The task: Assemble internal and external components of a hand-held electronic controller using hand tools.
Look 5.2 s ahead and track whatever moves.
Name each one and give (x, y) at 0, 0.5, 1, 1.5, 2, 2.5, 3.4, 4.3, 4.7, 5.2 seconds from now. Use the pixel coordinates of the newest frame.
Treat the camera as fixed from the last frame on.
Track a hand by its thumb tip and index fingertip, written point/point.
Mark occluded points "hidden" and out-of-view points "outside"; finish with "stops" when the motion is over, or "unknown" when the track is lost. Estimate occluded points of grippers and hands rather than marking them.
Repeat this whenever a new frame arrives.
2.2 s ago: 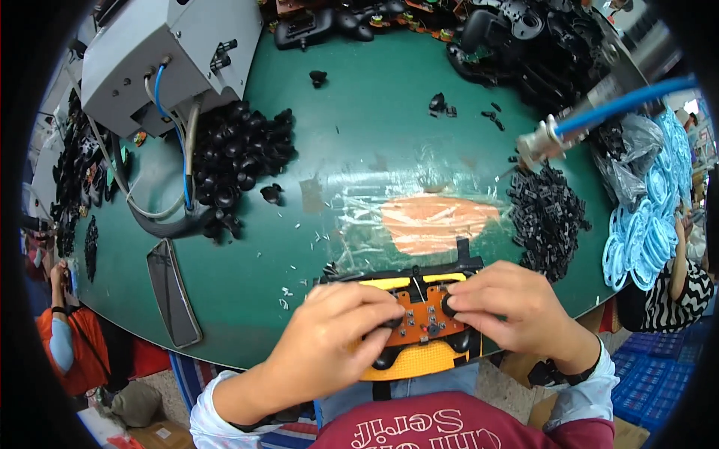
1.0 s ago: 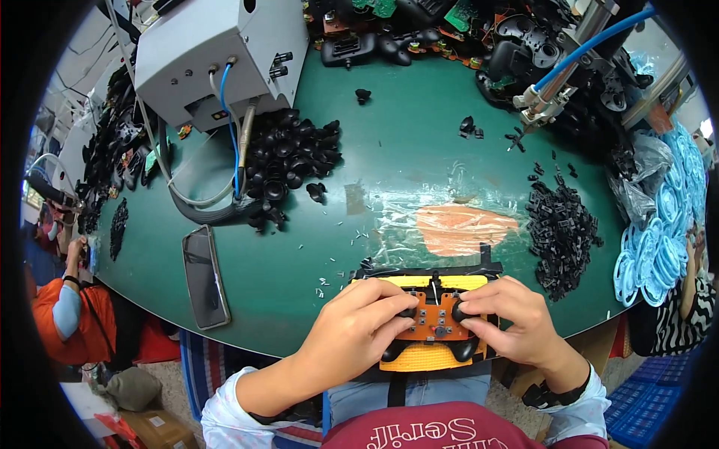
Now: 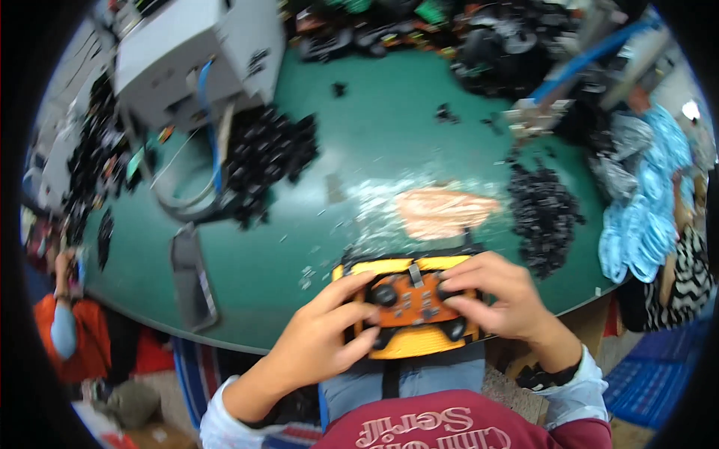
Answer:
black controller back shell with wired circuit board: (417, 305) (417, 305) (417, 305) (417, 305) (417, 305) (417, 305) (410, 315) (426, 349) (421, 302) (413, 320)
black controller front shell: hidden hidden (556, 109) (512, 351) (373, 346) (431, 271) (410, 306) (425, 340) (427, 292) (414, 333)
left hand: (369, 336)/(369, 321) (295, 318)/(297, 301) (300, 309)/(303, 298) (464, 367)/(481, 328) (332, 359)/(329, 314) (396, 267)/(397, 215) (396, 334)/(376, 276) (419, 352)/(412, 328) (390, 329)/(359, 278) (385, 351)/(376, 320)
right hand: (450, 303)/(447, 287) (544, 137)/(547, 124) (582, 104)/(575, 107) (549, 295)/(535, 272) (463, 134)/(463, 125) (469, 298)/(467, 217) (435, 333)/(436, 281) (428, 353)/(434, 324) (451, 346)/(470, 256) (440, 337)/(438, 299)

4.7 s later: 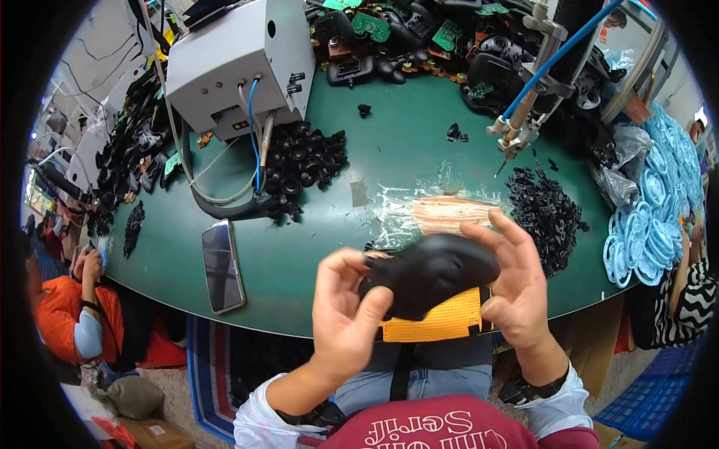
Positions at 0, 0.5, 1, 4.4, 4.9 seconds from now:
black controller back shell with wired circuit board: (430, 275) (425, 300) (437, 279) (429, 296) (426, 293)
black controller front shell: (436, 267) (425, 312) (437, 294) hidden hidden
hanging power screwdriver with blue hose: (562, 56) (562, 56) (562, 56) (498, 248) (625, 134)
left hand: (404, 300)/(381, 255) (398, 330)/(393, 297) (406, 317)/(407, 294) (427, 319)/(413, 261) (408, 301)/(389, 243)
right hand: (455, 315)/(472, 239) (449, 319)/(446, 281) (466, 315)/(468, 289) unknown

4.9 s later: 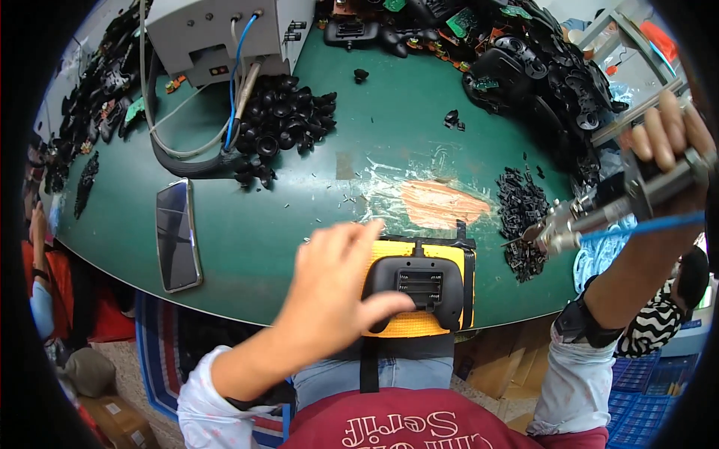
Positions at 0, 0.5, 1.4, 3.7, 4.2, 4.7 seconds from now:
hanging power screwdriver with blue hose: (652, 180) (653, 86) (606, 309) hidden hidden (604, 109)
left hand: (391, 293)/(379, 228) (397, 317)/(394, 252) (407, 310)/(442, 291) (398, 296)/(406, 278) (355, 235)/(355, 223) (399, 331)/(395, 241)

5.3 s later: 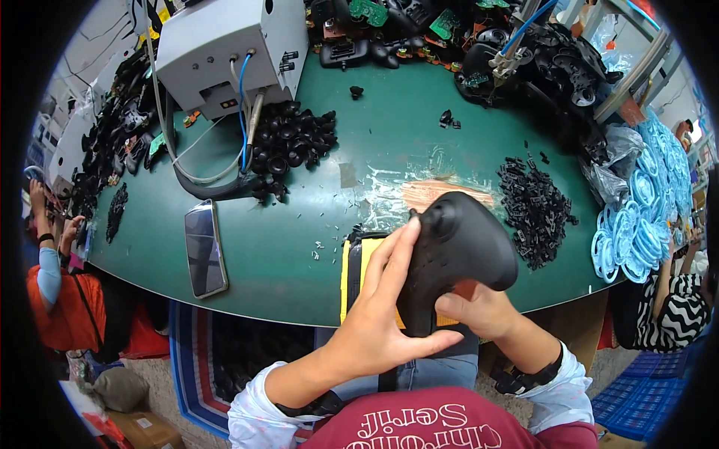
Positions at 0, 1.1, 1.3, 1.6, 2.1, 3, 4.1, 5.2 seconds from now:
black controller back shell with wired circuit board: (466, 258) (439, 235) (425, 247) (372, 292) (325, 306) (378, 300) (398, 296) (395, 295)
black controller front shell: (438, 253) (361, 266) (360, 268) (330, 247) (314, 234) (342, 282) (368, 248) (354, 265)
left hand: (460, 343)/(403, 216) (391, 296)/(368, 219) (383, 284)/(358, 220) (335, 261)/(361, 245) (312, 250)/(342, 241) (317, 319)/(308, 242) (337, 218)/(357, 220) (334, 284)/(395, 198)
right hand: (428, 307)/(426, 236) (434, 288)/(413, 205) (432, 297)/(410, 207) (392, 325)/(369, 254) (358, 343)/(340, 276) (436, 313)/(406, 315) (412, 257)/(368, 224) (412, 275)/(378, 240)

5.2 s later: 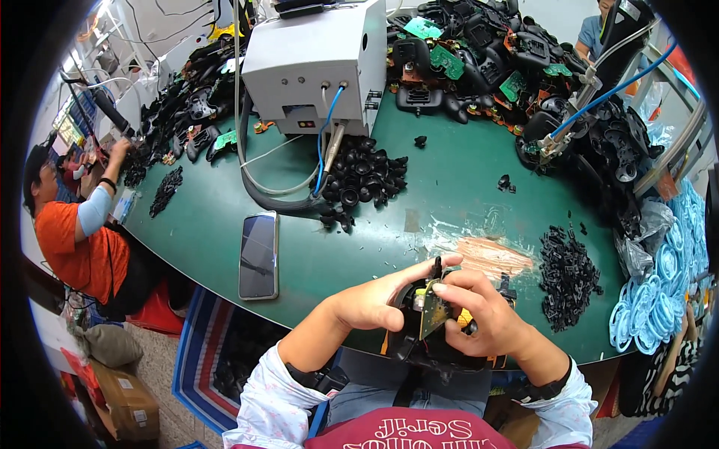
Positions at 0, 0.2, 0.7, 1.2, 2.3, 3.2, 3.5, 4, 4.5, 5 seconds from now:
black controller back shell with wired circuit board: (438, 335) (435, 334) (447, 309) (458, 309) (301, 302) (214, 266) stops
black controller front shell: (410, 303) (411, 293) (386, 203) (400, 227) (400, 227) (400, 227) (400, 227) (401, 217) (522, 211) (522, 211)
left hand: (402, 317)/(454, 251) (410, 307)/(445, 251) (367, 232)/(341, 187) (433, 320)/(427, 304) (263, 277)/(273, 274) (338, 270)/(295, 228) (351, 231)/(309, 194) (371, 277)/(344, 244) (403, 262)/(364, 220) (399, 314)/(369, 258)
right hand: (454, 321)/(439, 287) (460, 319)/(445, 285) (484, 319)/(480, 278) (491, 315)/(508, 265) (482, 332)/(485, 294) (480, 326)/(478, 311) (479, 330)/(477, 314) (406, 246)/(408, 238) (420, 221)/(416, 194) (421, 250)/(420, 224)

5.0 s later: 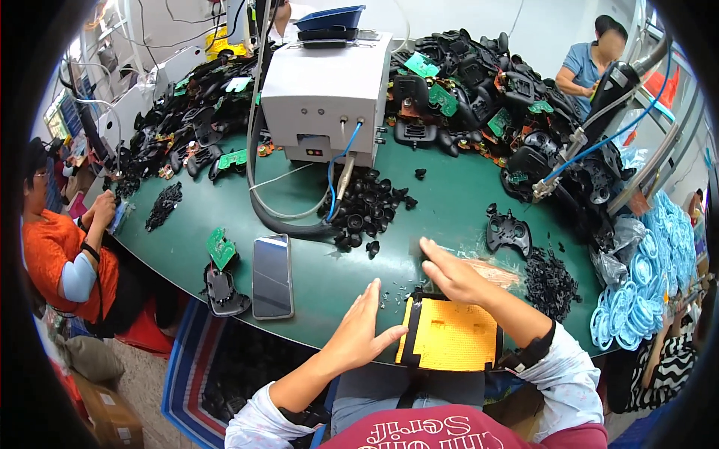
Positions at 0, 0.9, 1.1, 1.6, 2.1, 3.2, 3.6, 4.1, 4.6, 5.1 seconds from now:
black controller back shell with wired orange circuit board: hidden hidden hidden hidden hidden (555, 195) (622, 205) (539, 361) (471, 336) (476, 337)
left hand: (406, 328)/(375, 280) (352, 308)/(335, 283) (354, 308)/(340, 285) (348, 308)/(337, 287) (345, 301)/(335, 282) (341, 302)/(340, 291) (341, 302)/(341, 291) (459, 292)/(476, 309) (454, 333)/(445, 269) (468, 337)/(456, 291)
right hand: (422, 271)/(418, 249) (382, 274)/(388, 238) (432, 338)/(430, 310) (455, 349)/(455, 326) (448, 347)/(451, 327) (588, 185)/(584, 179) (639, 212)/(637, 202) (572, 319)/(567, 314) (503, 339)/(502, 342) (490, 321)/(490, 306)

